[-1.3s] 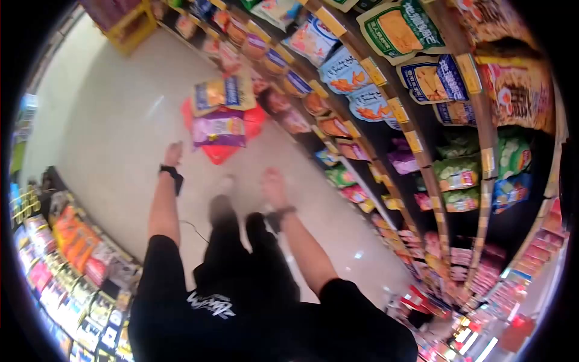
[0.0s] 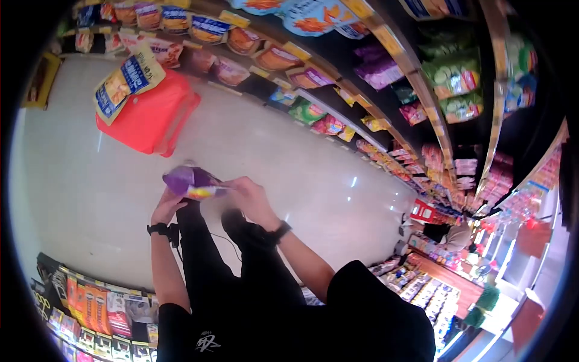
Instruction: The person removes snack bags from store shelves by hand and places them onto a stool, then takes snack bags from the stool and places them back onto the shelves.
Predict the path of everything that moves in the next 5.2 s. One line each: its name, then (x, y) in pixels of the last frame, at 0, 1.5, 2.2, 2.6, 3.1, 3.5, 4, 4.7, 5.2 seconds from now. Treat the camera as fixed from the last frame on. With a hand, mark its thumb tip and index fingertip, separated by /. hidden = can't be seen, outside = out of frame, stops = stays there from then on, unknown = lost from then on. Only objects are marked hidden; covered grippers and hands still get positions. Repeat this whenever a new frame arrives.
purple taro chip bag: (193, 182) (375, 84) (375, 82) (381, 84) stops
tan and blue rice cracker bag: (128, 83) (128, 83) (128, 83) (128, 83) (128, 83) (124, 85) (150, 111) (409, 24) (420, 24)
left hand: (180, 197)/(178, 181) (363, 91)/(360, 86) (362, 85)/(356, 78) (346, 94)/(346, 84) (124, 169)/(123, 167) (89, 90)/(88, 98) (121, 163)/(122, 164) (386, 18)/(377, 12) (408, 9)/(399, 4)
right hand: (231, 189)/(232, 185) (406, 88)/(411, 84) (409, 88)/(413, 85) (409, 111)/(410, 109) (275, 118)/(275, 115) (156, 74)/(159, 72) (205, 76)/(205, 76) (460, 36)/(460, 35) (460, 32)/(462, 31)

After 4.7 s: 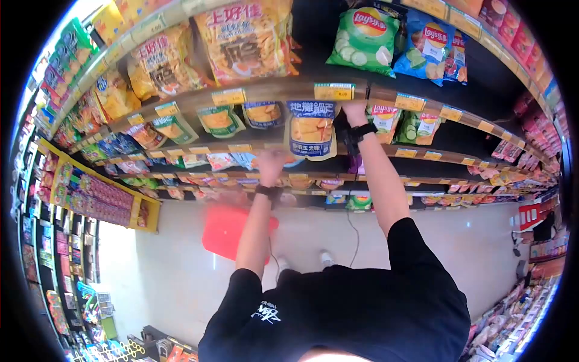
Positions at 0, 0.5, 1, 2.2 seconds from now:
tan and blue rice cracker bag: (311, 128) (316, 119) (314, 116) (312, 111)
left hand: (284, 152)/(281, 151) (296, 126)/(292, 127) (293, 124)/(292, 113) (269, 115)/(272, 117)
right hand: (343, 91)/(344, 89) (341, 87)/(342, 83) (339, 88)/(340, 82) (321, 119)/(330, 114)

